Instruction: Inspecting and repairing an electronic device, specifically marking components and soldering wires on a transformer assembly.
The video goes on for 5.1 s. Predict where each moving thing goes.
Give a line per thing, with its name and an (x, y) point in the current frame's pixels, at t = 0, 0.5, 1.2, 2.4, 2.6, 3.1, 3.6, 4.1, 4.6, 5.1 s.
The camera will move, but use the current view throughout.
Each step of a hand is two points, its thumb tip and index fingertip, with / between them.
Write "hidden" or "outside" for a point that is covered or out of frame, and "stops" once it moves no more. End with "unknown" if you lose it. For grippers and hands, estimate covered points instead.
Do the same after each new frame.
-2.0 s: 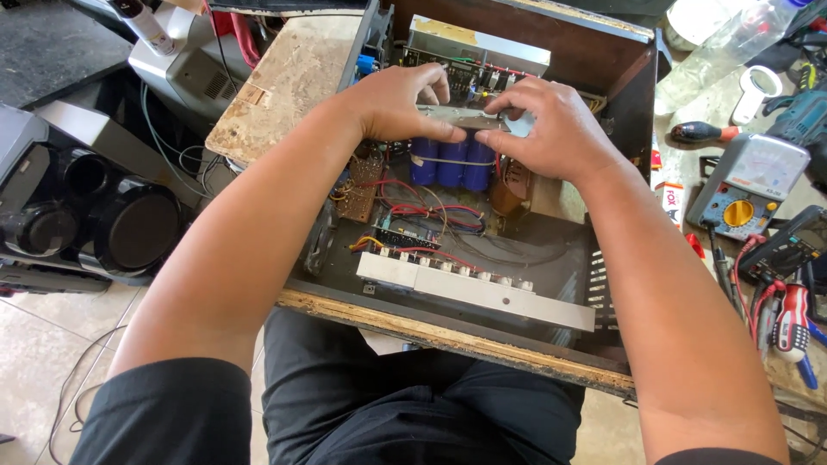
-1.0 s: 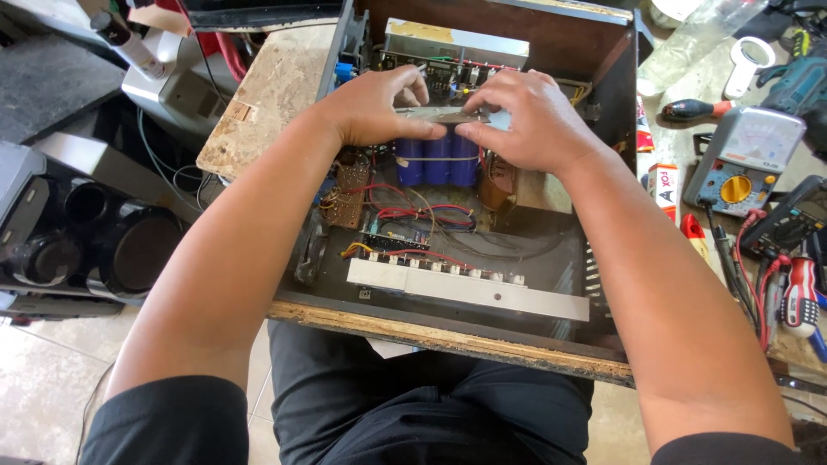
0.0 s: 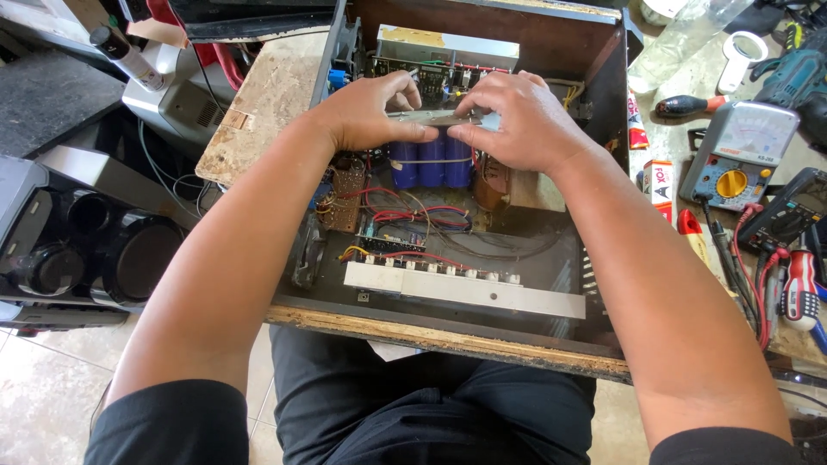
circuit board with blue capacitors: (432, 137) (430, 141) (431, 143) (437, 156) stops
left hand: (433, 136)/(417, 109) (430, 154)/(421, 113) (428, 158)/(423, 110) (418, 206)/(429, 118) (410, 196)/(421, 113) (404, 198)/(420, 115) (401, 199)/(417, 118) (406, 198)/(416, 117) stops
right hand: (452, 130)/(458, 119) (455, 151)/(454, 116) (438, 153)/(439, 109) (439, 205)/(439, 123) (437, 205)/(442, 123) (433, 197)/(447, 121) (492, 90)/(497, 64) (517, 112)/(531, 70) (461, 127)/(470, 86) (503, 80)/(514, 48)

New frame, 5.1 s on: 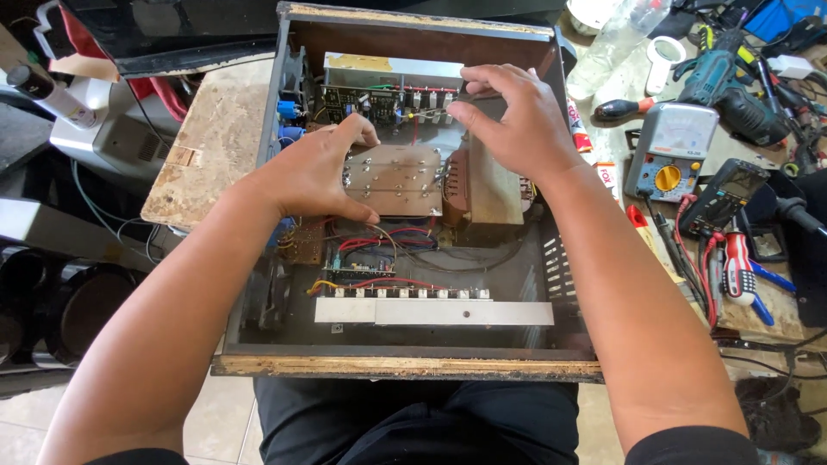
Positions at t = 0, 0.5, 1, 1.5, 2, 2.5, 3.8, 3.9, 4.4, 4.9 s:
red and white glue tube: (578, 130) (578, 130) (578, 130) (578, 130) (578, 130) (578, 130) (743, 337) (720, 364) (752, 362) (736, 346)
left hand: (375, 226)/(372, 150) (371, 233)/(366, 150) (371, 228)/(369, 150) (370, 228)/(375, 144) (369, 215)/(369, 140) (374, 227)/(378, 143) (631, 280)/(639, 266) (625, 276)/(625, 272) (661, 280)/(670, 279) (667, 309)/(687, 297)
right hand: (454, 105)/(461, 73) (460, 112)/(470, 83) (426, 159)/(428, 101) (417, 227)/(391, 134) (414, 219)/(395, 130) (425, 217)/(413, 130) (725, 324)/(730, 307) (706, 355)/(706, 339) (734, 355)/(725, 336) (708, 344)/(728, 334)

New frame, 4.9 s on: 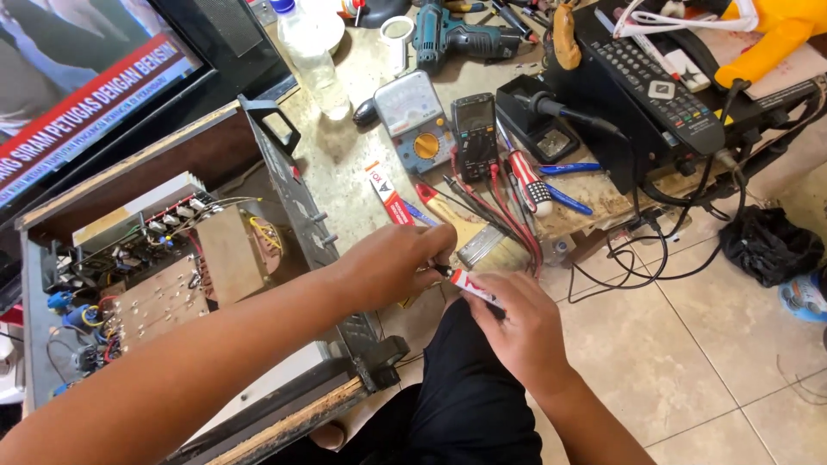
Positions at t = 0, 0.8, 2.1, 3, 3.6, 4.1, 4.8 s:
red and white glue tube: (476, 288) (466, 320) (472, 309) (490, 165) (451, 179) hidden hidden
red and white glue box: (389, 195) (389, 195) (389, 195) (394, 214) (404, 217) (396, 224) (450, 263)
left hand: (436, 277)/(436, 260) (436, 294)/(432, 307) (401, 223)/(418, 213) (418, 216)/(427, 180) (406, 250)/(413, 196) (410, 263)/(411, 207) (485, 314)/(485, 249)
right hand: (467, 295)/(471, 279) (439, 321)/(452, 333) (473, 298)/(460, 305) (511, 159)/(573, 102) (470, 163)/(532, 114) (421, 225)/(411, 217) (484, 278)/(502, 247)

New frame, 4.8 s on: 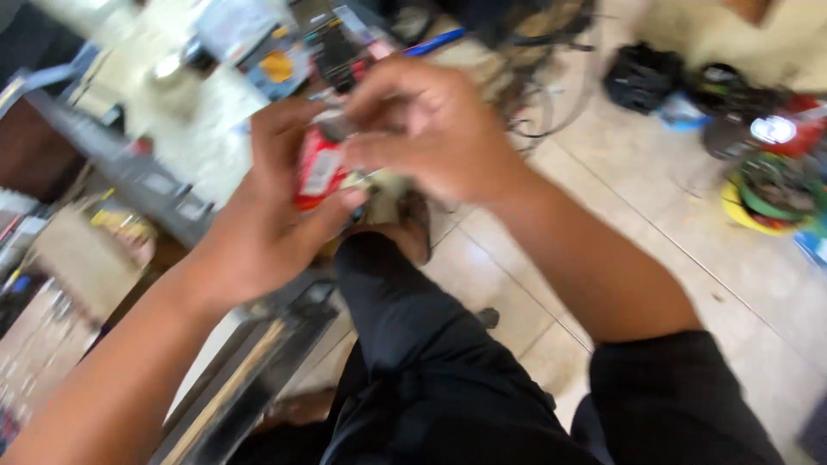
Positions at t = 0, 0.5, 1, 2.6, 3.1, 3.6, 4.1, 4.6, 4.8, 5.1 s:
circuit board with blue capacitors: (39, 342) (39, 342) (39, 342) (39, 342) (39, 342) (39, 342) (39, 342) (59, 339) (47, 340) (29, 348)
red and white glue box: (320, 165) (334, 197) (324, 203) (284, 27) outside stops
left hand: (356, 192)/(326, 121) (357, 229)/(335, 150) (345, 236)/(325, 150) (144, 271)/(50, 161) unknown
right hand: (341, 155)/(347, 115) (377, 172)/(369, 157) (375, 177)/(360, 169) outside outside outside outside (87, 359)/(22, 329) (62, 355)/(18, 320) (49, 365)/(5, 320)

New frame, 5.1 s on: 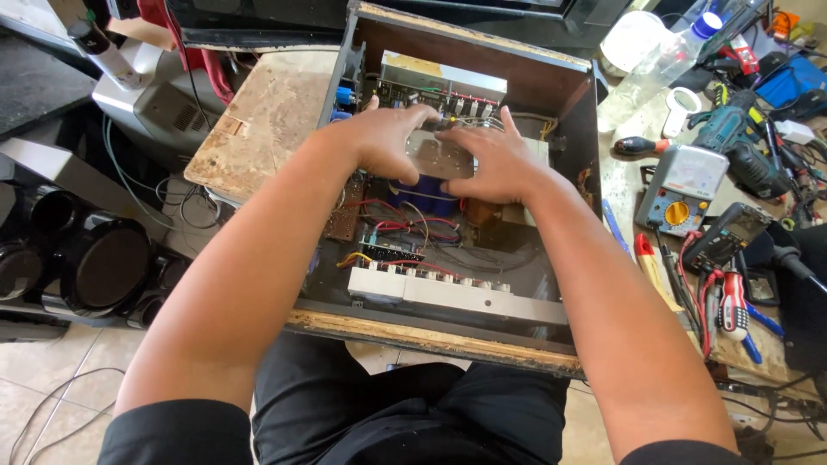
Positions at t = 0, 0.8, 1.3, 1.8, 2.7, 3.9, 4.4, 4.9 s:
circuit board with blue capacitors: (437, 165) (433, 163) (430, 160) (395, 158) (433, 163) (435, 144) (434, 178) (431, 173)
left hand: (406, 182)/(436, 118) (416, 165)/(418, 131) (399, 99)/(392, 79) unknown
right hand: (437, 187)/(438, 136) (440, 185)/(438, 131) (438, 184)/(440, 130) (418, 185)/(424, 124) (440, 190)/(440, 130) (445, 189)/(449, 125) (446, 218)/(437, 149) (442, 220)/(440, 137)

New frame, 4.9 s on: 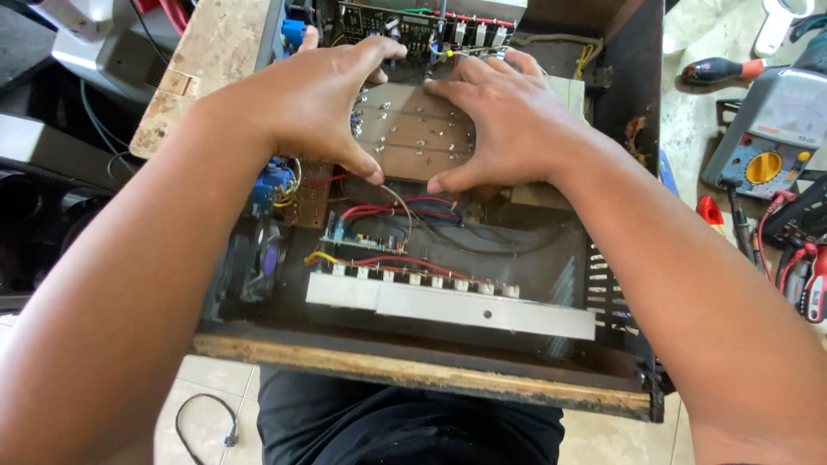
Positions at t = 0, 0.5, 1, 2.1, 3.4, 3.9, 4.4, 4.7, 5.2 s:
circuit board with blue capacitors: (413, 133) (419, 136) (419, 134) (431, 144) (426, 141) (423, 147) stops
left hand: (376, 189)/(402, 45) (378, 191)/(395, 49) (380, 190)/(389, 58) (413, 210)/(428, 80) (403, 202)/(417, 71) (402, 201)/(418, 73) (400, 206)/(420, 66) (404, 206)/(422, 74) (407, 207)/(422, 75)
right hand: (431, 195)/(428, 80) (429, 197)/(428, 84) (428, 195)/(428, 87) (415, 94)/(423, 56) (483, 16)/(468, 8) (433, 72)/(444, 34) (438, 78)/(444, 34) stops

